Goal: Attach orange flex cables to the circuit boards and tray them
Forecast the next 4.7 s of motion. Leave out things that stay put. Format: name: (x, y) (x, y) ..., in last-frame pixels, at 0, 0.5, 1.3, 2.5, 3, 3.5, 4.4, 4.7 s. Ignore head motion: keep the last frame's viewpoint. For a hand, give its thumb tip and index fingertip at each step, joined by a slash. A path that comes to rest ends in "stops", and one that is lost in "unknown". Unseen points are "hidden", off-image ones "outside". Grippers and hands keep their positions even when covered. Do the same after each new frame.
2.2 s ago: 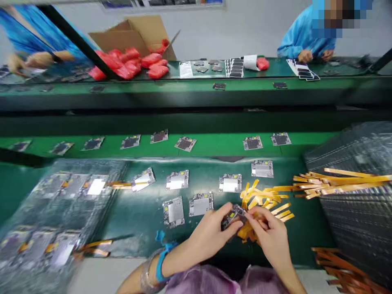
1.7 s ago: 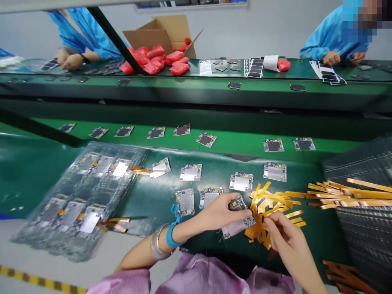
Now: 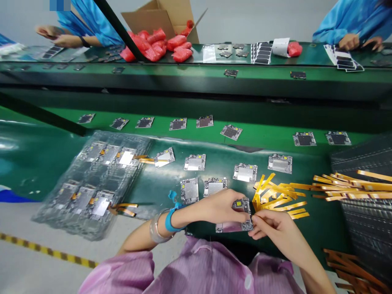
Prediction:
circuit board with silver shield: (236, 216) (232, 215) (246, 206) hidden hidden hidden hidden hidden
circuit board with silver shield: (178, 124) (178, 124) (178, 124) (178, 124) (178, 124) (223, 114) (249, 190) (256, 203)
orange flex cable: (254, 219) (253, 216) (275, 210) hidden hidden hidden hidden hidden
orange flex cable: hidden hidden hidden hidden hidden hidden (260, 202) (270, 205)
left hand: (249, 218)/(239, 215) (247, 222)/(239, 216) (257, 201)/(262, 205) (252, 159)/(252, 161) (226, 136)/(226, 130) (226, 126)/(222, 124) (245, 190)/(248, 176) (255, 209)/(258, 194)
right hand: (251, 217)/(250, 228) (247, 214)/(245, 224) (279, 224)/(274, 217) unknown

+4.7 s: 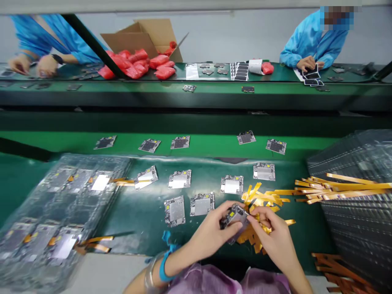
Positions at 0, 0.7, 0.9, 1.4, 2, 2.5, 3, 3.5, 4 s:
circuit board with silver shield: (235, 220) (230, 218) (218, 221) (217, 232) (210, 237) (211, 234) (212, 235) (214, 238) (241, 230)
orange flex cable: (255, 216) (253, 232) (259, 231) (243, 234) (238, 237) (237, 236) (237, 235) (234, 241) (263, 237)
left hand: (241, 223)/(244, 206) (235, 223)/(237, 209) (235, 217)/(228, 216) (235, 235)/(227, 235) (229, 240)/(220, 240) (230, 238)/(219, 238) (230, 239)/(225, 239) (227, 245)/(224, 243) (245, 223)/(250, 225)
right hand: (253, 217)/(254, 217) (248, 232)/(250, 231) (254, 229)/(256, 224) (240, 235)/(246, 244) (234, 242)/(240, 252) (234, 240)/(240, 249) (233, 239)/(237, 250) (229, 247)/(234, 256) (264, 246)/(261, 236)

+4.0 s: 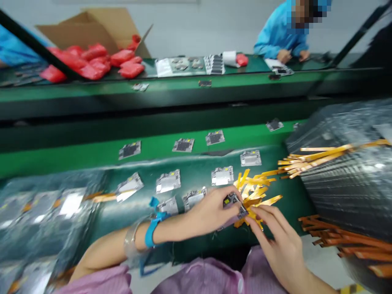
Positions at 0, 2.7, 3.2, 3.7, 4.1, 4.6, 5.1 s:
circuit board with silver shield: (183, 145) (211, 192) (218, 195) (220, 196) (224, 197) (228, 201) (224, 206)
orange flex cable: hidden hidden (240, 190) (242, 183) (241, 190) (246, 195) (246, 200)
left hand: (237, 205)/(242, 207) (216, 192)/(215, 192) (226, 196)/(225, 191) (228, 197)/(225, 196) (233, 203)/(222, 208) (236, 207)/(226, 211) (238, 201)/(237, 205)
right hand: (256, 220)/(252, 212) (241, 207)/(240, 211) (242, 192)/(245, 196) (248, 181)/(244, 182) (240, 195)/(242, 197) (243, 199)/(243, 200) (247, 200)/(252, 207)

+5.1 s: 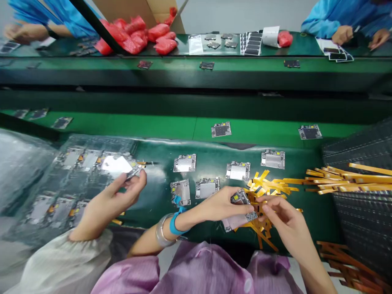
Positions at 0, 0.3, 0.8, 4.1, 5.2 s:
circuit board with silver shield: (239, 210) (237, 217) (236, 220) hidden hidden
circuit board with silver shield: (221, 129) (221, 129) (221, 129) (284, 134) (244, 200)
orange flex cable: (262, 206) (257, 215) (255, 218) hidden hidden
left hand: (253, 205)/(251, 208) (251, 215)/(244, 222) (250, 222)/(244, 220) (280, 138)/(280, 133) (244, 199)/(240, 193)
right hand: (263, 207)/(267, 216) (254, 214)/(260, 221) (250, 219)/(255, 225) unknown

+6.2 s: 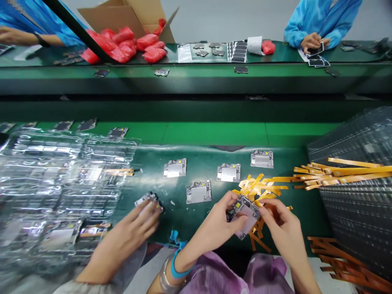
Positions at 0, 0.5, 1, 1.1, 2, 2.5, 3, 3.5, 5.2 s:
circuit board with silver shield: (244, 216) (240, 222) (238, 226) (238, 226) (236, 226) (233, 223) (231, 225) (232, 223) outside
orange flex cable: (263, 206) (264, 218) (258, 225) (257, 225) (255, 226) (251, 223) (248, 224) (259, 213) (359, 173)
left hand: (246, 216)/(242, 207) (251, 221)/(250, 212) (249, 227)/(255, 217) (249, 227)/(256, 216) (247, 230)/(252, 215) (244, 226)/(244, 218) (243, 230)/(241, 225) (244, 215)/(244, 215) (241, 203)/(243, 196)
right hand: (258, 209)/(259, 211) (266, 214)/(267, 223) (256, 224)/(262, 233) (254, 224)/(260, 233) (253, 222)/(259, 231) (247, 222)/(249, 229) (245, 228)/(248, 235) (266, 209)/(261, 206) outside

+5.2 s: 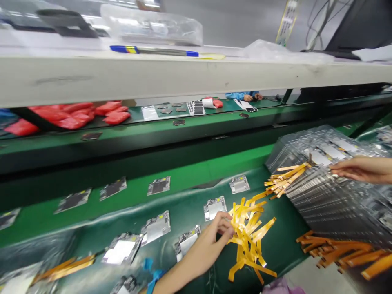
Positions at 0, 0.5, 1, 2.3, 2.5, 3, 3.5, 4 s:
circuit board with silver shield: (159, 185) (167, 182) (176, 180) (217, 229) (218, 231) (218, 244) (218, 247) (217, 242)
orange flex cable: hidden hidden hidden (238, 237) (245, 235) (246, 252) (246, 259) (245, 258)
left hand: (232, 227)/(232, 222) (183, 188)/(181, 178) (179, 183)/(175, 178) (231, 244)/(223, 253) (235, 244)/(231, 234) (241, 258)/(237, 261) (240, 265)/(237, 266) (241, 262)/(239, 263)

